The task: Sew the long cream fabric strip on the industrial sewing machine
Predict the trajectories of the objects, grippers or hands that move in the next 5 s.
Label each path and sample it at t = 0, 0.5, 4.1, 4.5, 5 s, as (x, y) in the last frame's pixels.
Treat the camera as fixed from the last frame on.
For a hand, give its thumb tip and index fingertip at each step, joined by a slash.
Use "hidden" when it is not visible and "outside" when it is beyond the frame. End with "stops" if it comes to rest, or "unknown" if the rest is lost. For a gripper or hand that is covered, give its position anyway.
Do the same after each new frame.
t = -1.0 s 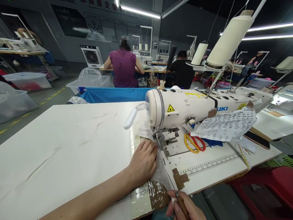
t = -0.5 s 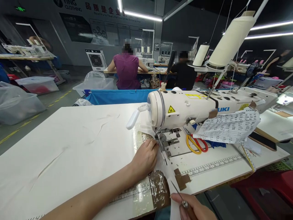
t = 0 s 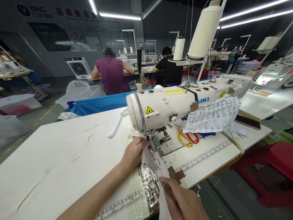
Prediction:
sheer cream fabric strip: (153, 166) (151, 162) (163, 187) (159, 183) (153, 178)
wooden-handled awl: (166, 186) (156, 158) (174, 186) (164, 174) (157, 165)
left hand: (146, 145)/(149, 146) (147, 144)/(148, 147) (143, 152)/(153, 149) stops
right hand: (169, 192)/(157, 178) (160, 165)/(155, 155) (176, 190)/(169, 183) (170, 179)/(160, 173) (166, 172)/(156, 167)

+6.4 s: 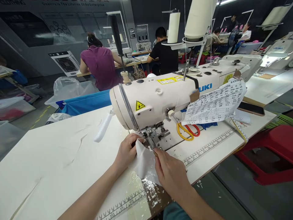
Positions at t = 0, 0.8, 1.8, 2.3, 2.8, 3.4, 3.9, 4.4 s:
sheer cream fabric strip: (146, 162) (146, 161) (146, 161) (148, 164) (157, 181) (160, 181) (159, 177) (156, 173)
wooden-handled awl: (154, 152) (153, 150) (153, 148) (155, 150) (176, 191) (171, 181) (165, 174) (159, 168)
left hand: (141, 140)/(143, 144) (143, 139)/(144, 143) (141, 140)/(141, 143) (141, 143)/(147, 145) (144, 154)/(150, 144) (146, 155)/(149, 142) (149, 161)/(152, 146) (149, 161)/(152, 147)
right hand: (158, 159)/(153, 151) (159, 157)/(153, 149) (157, 158)/(153, 148) (160, 161)/(155, 151) (184, 197)/(172, 186) (180, 189)/(168, 177) (173, 181)/(164, 171) (168, 175)/(159, 168)

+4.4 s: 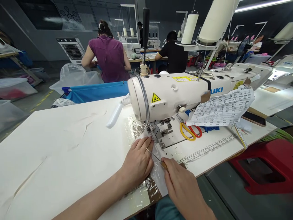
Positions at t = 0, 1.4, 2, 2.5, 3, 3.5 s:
sheer cream fabric strip: (157, 166) (159, 160) (158, 155) (158, 153) (155, 151) (139, 128)
wooden-handled awl: (161, 161) (181, 165) (183, 162) (184, 163) (173, 164) (153, 150)
left hand: (151, 155)/(155, 142) (154, 153)/(154, 141) (155, 154)/(156, 143) (155, 155)/(156, 144) (153, 150)/(153, 139) (148, 146)/(153, 140)
right hand: (169, 169)/(160, 161) (179, 168)/(173, 165) (179, 165)/(175, 162) (179, 166)/(176, 162) (174, 166)/(168, 157) (157, 157)/(152, 149)

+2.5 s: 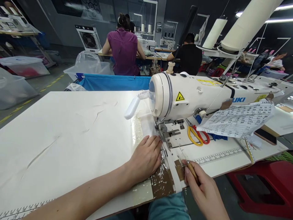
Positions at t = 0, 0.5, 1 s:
sheer cream fabric strip: (164, 152) (163, 149) (149, 125)
wooden-handled awl: (190, 166) (180, 165) (161, 148)
left hand: (162, 153)/(163, 142) (160, 148)/(161, 137) (155, 144)/(160, 138)
right hand: (185, 168)/(181, 163) (181, 167)/(176, 157) (165, 155)/(160, 147)

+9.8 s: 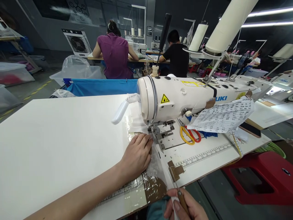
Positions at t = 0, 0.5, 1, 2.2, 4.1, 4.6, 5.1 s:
sheer cream fabric strip: (159, 166) (161, 165) (154, 163) (152, 155) (161, 166) (163, 172) (163, 181)
wooden-handled awl: hidden hidden (164, 181) (156, 147) hidden hidden (177, 184)
left hand: (150, 150)/(153, 140) (147, 145)/(152, 138) (146, 135)/(149, 137) (148, 136)/(148, 136) (144, 147)/(153, 140) (141, 146)/(153, 139) (144, 141)/(155, 139)

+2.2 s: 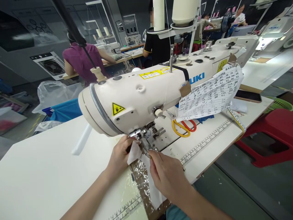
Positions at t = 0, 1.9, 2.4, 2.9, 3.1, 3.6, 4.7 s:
sheer cream fabric strip: (146, 164) (159, 172) (163, 179) (162, 191) (158, 192) (150, 185) (143, 171)
wooden-handled awl: (148, 153) hidden hidden (178, 189) (170, 182) (157, 169) (153, 161)
left hand: (137, 144)/(138, 144) (136, 157)/(145, 146) (133, 157)/(144, 145) (133, 152)/(145, 146) (133, 152)/(143, 144) (134, 153)/(143, 147) (135, 143)/(137, 146)

